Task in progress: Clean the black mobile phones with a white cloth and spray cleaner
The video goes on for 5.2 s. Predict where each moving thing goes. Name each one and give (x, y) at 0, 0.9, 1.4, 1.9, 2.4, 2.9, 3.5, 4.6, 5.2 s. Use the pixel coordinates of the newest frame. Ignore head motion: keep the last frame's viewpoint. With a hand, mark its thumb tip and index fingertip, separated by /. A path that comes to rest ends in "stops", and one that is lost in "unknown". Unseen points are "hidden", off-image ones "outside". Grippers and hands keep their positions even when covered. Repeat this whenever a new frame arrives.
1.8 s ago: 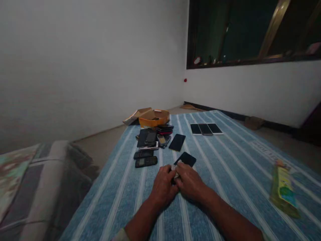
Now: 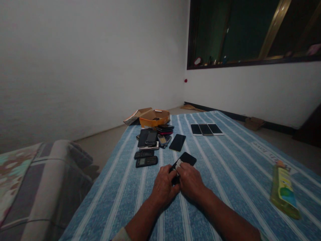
small white cloth: (178, 164) (175, 178) (178, 177) (178, 173) (177, 173) (177, 168) (176, 167) (178, 163) (179, 162)
right hand: (180, 175)/(177, 175) (178, 177)/(171, 176) (179, 173)/(174, 176) (179, 170)/(178, 173) (178, 172)/(176, 175) (178, 176)/(175, 176) (178, 172)/(174, 173) (182, 165)/(177, 167) (183, 165)/(178, 165)

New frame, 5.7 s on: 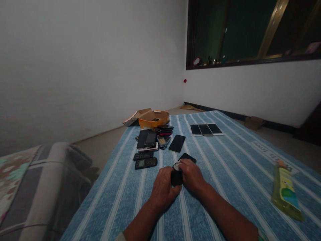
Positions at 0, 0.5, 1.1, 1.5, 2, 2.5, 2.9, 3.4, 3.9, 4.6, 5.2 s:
small white cloth: (177, 166) (173, 174) (178, 168) (174, 177) (177, 176) (177, 177) (175, 177) (176, 166) (176, 164) (176, 163) (173, 165)
right hand: (181, 169)/(176, 170) (177, 177)/(172, 180) (183, 171)/(179, 174) (178, 182)/(174, 185) (183, 177)/(180, 180) (183, 180)/(180, 183) (181, 179)/(177, 184) (180, 168)/(177, 171) (179, 167)/(176, 169) (179, 165)/(176, 167) (176, 166)/(172, 169)

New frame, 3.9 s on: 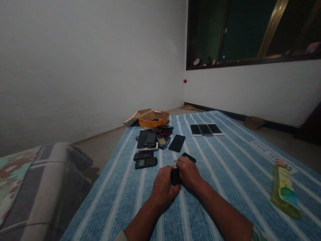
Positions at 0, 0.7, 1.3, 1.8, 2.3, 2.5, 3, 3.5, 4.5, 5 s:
small white cloth: (176, 163) (176, 163) (173, 164) (174, 166) (175, 167) (180, 163) (178, 167) (179, 170) (176, 175) (174, 172)
right hand: (179, 167)/(176, 169) (179, 165)/(176, 167) (175, 166)/(172, 168) (177, 169)/(175, 171) (180, 170)/(177, 172) (184, 166)/(181, 168) (184, 170)/(180, 172) (186, 172)/(182, 174) (181, 175)/(178, 178) (178, 173)/(176, 175)

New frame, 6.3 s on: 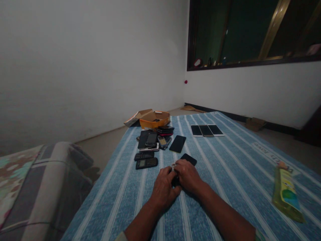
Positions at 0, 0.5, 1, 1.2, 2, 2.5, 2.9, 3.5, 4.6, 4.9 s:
small white cloth: (174, 167) (175, 169) (173, 167) (172, 167) (174, 165) (176, 166) (178, 166) (176, 171) (176, 170) (183, 162)
right hand: (175, 170)/(173, 171) (178, 173)/(175, 176) (175, 172)/(172, 174) (174, 171)/(172, 173) (176, 168)/(173, 169) (180, 166)/(176, 167) (181, 165)/(178, 168) (180, 171)/(177, 173) (178, 172)/(175, 172) (187, 163)/(183, 164)

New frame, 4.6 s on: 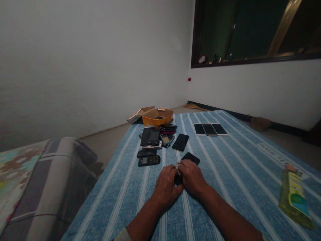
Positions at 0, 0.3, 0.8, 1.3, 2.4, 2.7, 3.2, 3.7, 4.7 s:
black smartphone: (185, 167) (184, 169) (184, 168) (183, 165) (185, 157) (185, 153) (187, 146) (186, 146) (185, 153)
small white cloth: (178, 168) (185, 160) (187, 158) (186, 158) (185, 155) (185, 151) (187, 144) (182, 151) (190, 147)
black smartphone: (181, 142) (181, 142) (181, 142) (181, 142) (180, 142) (179, 140) (179, 134) stops
left hand: (180, 184)/(181, 177) (180, 186)/(180, 178) (180, 184)/(180, 175) (179, 180)/(179, 172) (181, 171)/(180, 164) (182, 164)/(181, 160) (184, 155)/(183, 151) (183, 157)/(182, 155) (183, 165)/(180, 150)
right hand: (180, 170)/(177, 170) (190, 162)/(185, 163) (193, 160)/(188, 161) (189, 161)/(185, 162) (190, 160)/(183, 156) (190, 156)/(183, 153) (188, 148)/(185, 147) (185, 154)/(180, 153) (194, 151)/(189, 150)

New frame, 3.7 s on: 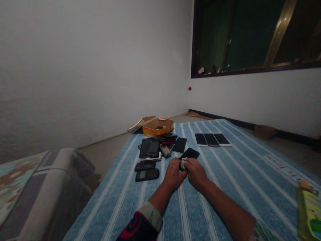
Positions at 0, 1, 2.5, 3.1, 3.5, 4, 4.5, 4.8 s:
black smartphone: (187, 158) (186, 166) (191, 164) (192, 165) (191, 165) (191, 165) stops
small white cloth: (184, 163) (192, 159) (181, 172) (186, 174) (185, 175) (186, 175) (199, 161) (194, 165)
left hand: (185, 170)/(183, 168) (184, 179)/(181, 162) (186, 181)/(181, 159) (186, 180)/(184, 162) (187, 181)/(187, 168) stops
right hand: (187, 167)/(181, 166) (196, 163)/(190, 162) (185, 178)/(183, 182) (191, 174)/(189, 179) (190, 178)/(187, 180) (190, 178)/(188, 181) (205, 166)/(200, 167) (199, 169)/(195, 170)

